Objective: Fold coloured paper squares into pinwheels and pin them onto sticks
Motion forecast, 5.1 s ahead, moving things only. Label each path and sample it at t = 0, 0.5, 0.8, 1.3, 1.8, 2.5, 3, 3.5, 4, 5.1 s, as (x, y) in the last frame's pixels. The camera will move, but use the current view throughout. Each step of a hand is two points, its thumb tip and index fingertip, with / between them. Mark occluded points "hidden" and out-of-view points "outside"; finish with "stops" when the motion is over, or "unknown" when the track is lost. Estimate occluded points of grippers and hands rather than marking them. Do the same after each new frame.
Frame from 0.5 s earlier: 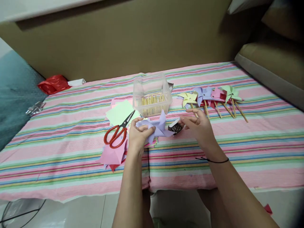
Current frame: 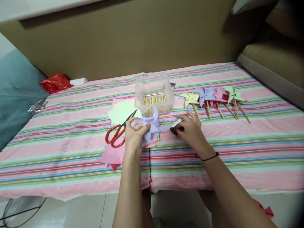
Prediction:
purple paper pinwheel: (152, 125) (152, 125) (153, 125) (161, 125) (166, 125) (171, 125) (170, 125) (170, 125) (171, 125) (176, 129)
left hand: (151, 124)/(137, 118) (151, 124)/(137, 118) (152, 123)/(137, 118) (160, 124)/(145, 118) (165, 124)/(149, 119) (171, 127)/(155, 119) (172, 128)/(155, 118) (171, 128)/(155, 118) (173, 129)/(157, 117) (174, 133)/(159, 119)
right hand: (178, 128)/(176, 132) (177, 128)/(176, 132) (187, 126)/(186, 129) (194, 135)/(193, 138) (194, 135)/(194, 138) (177, 128)/(175, 130) (175, 128)/(174, 130) (175, 128)/(174, 130) (176, 128)/(176, 129) (176, 130)/(188, 111)

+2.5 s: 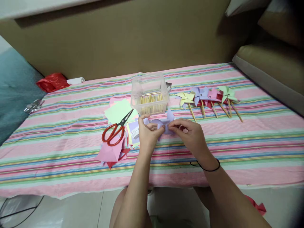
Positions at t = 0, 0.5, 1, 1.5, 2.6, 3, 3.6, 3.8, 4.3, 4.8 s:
purple paper pinwheel: (165, 124) (164, 123) (164, 124) (165, 124) (169, 128) (168, 127) (164, 126) (152, 122) (130, 125) (124, 125)
left hand: (165, 126)/(150, 118) (166, 126)/(150, 117) (165, 126)/(150, 117) (167, 127)/(152, 116) (168, 131)/(154, 118) (167, 128)/(153, 117) (163, 126)/(148, 117) (150, 122)/(137, 116) (123, 121)/(116, 116) (116, 122)/(109, 117)
right hand: (170, 127)/(169, 128) (168, 127)/(168, 128) (169, 126)/(168, 128) (169, 126)/(169, 127) (169, 128)/(181, 110) (170, 127)/(180, 110) (169, 126)/(177, 111) (174, 119)/(182, 108) (150, 94)/(150, 95) (145, 105)/(148, 103)

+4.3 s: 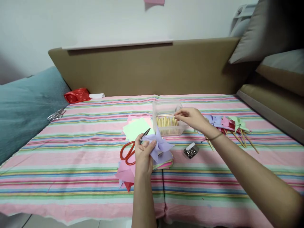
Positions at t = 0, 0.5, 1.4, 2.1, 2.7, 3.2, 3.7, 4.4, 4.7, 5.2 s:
purple paper pinwheel: (159, 145) (153, 144) (167, 146) (184, 150) (180, 151) (185, 149) (187, 149) (184, 145) (184, 143) (182, 143)
wooden stick: hidden hidden (189, 141) (195, 148) (193, 151) (194, 149) hidden hidden hidden hidden
left hand: (156, 140)/(143, 134) (150, 141)/(137, 134) (167, 143)/(154, 134) (188, 147)/(177, 141) (187, 147)/(178, 142) (186, 147)/(172, 134) (186, 148)/(172, 136) (182, 145)/(166, 137) (183, 144)/(166, 135) (182, 143)/(162, 137)
right hand: (176, 117)/(174, 118) (163, 124)/(164, 123) (189, 140)/(184, 140) (196, 149)/(194, 153) (193, 152)/(190, 153) (196, 150)/(192, 150) (196, 152)/(191, 150) (192, 153)/(189, 155) (190, 151)/(190, 158) (188, 152)/(185, 156)

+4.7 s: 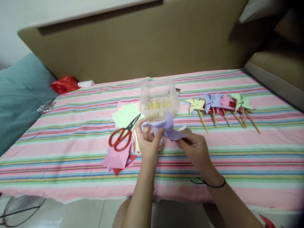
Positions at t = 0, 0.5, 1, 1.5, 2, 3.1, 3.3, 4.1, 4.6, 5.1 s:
purple paper pinwheel: (166, 128) (164, 127) (164, 132) (162, 129) (165, 126) (163, 126) (163, 125) (165, 126) (149, 122) (149, 123)
small metal pin: hidden hidden hidden hidden hidden hidden hidden (164, 125) (148, 121) (148, 122)
wooden stick: hidden hidden (174, 135) (175, 131) (175, 131) (174, 129) (176, 128) (177, 148) (164, 136) (165, 138)
left hand: (164, 128)/(147, 120) (164, 128)/(143, 123) (164, 131)/(148, 117) (159, 126)/(154, 119) (163, 128)/(155, 121) (153, 121)/(150, 119) (142, 119)/(153, 119) (169, 127)/(165, 127) (153, 122)/(147, 124) (153, 121)/(145, 128)
right hand: (174, 136)/(173, 143) (172, 137)/(169, 141) (176, 137)/(172, 134) (179, 135)/(175, 132) (182, 133)/(176, 131) (180, 133)/(176, 132) (180, 132)/(176, 130) (170, 138)/(167, 138) (171, 143)/(171, 146) (171, 145)/(171, 148)

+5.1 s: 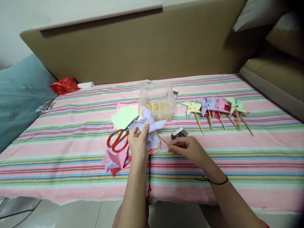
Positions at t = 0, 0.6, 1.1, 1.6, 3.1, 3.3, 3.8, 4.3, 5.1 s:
purple paper pinwheel: (147, 125) (210, 88) (221, 102) stops
small metal pin: (146, 124) (209, 89) (219, 102) stops
wooden stick: (162, 139) (212, 112) (229, 116) (230, 119) stops
purple paper square with diagonal cuts: (152, 141) (152, 141) (152, 141) (152, 141) (149, 134) (159, 127) (169, 126) (159, 135) (169, 138)
left hand: (150, 123)/(143, 130) (153, 122)/(151, 124) (142, 123)/(141, 129) (147, 137)/(141, 133) (137, 137)/(134, 139) (142, 141)/(139, 137) (150, 136)/(146, 134) (158, 126)/(160, 122) (166, 137)/(165, 130)
right hand: (168, 146)/(167, 149) (212, 124)/(210, 124) (229, 123)/(228, 126) (232, 121)/(228, 121) (161, 133)/(158, 134) (174, 127)/(172, 129) (185, 125)/(182, 127) (174, 142)/(169, 145) (182, 130)/(183, 133)

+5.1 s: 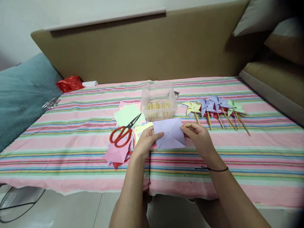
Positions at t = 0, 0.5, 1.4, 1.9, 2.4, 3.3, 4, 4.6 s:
purple paper square with diagonal cuts: (169, 134) (166, 131) (167, 132) (168, 132) (168, 130) (168, 143) (170, 147) (171, 145)
left hand: (166, 132)/(166, 126) (166, 130)/(160, 123) (168, 134)/(161, 125) (169, 131)/(164, 124) (169, 127)/(157, 123) (164, 128)/(158, 123) (168, 133)/(168, 129) (170, 137)/(169, 132)
right hand: (181, 127)/(182, 130) (180, 126)/(182, 123) (174, 134)/(175, 136) (173, 131)/(176, 133) (172, 129)/(182, 116) (168, 141)/(171, 126) (169, 143)/(171, 127) (171, 141)/(173, 124)

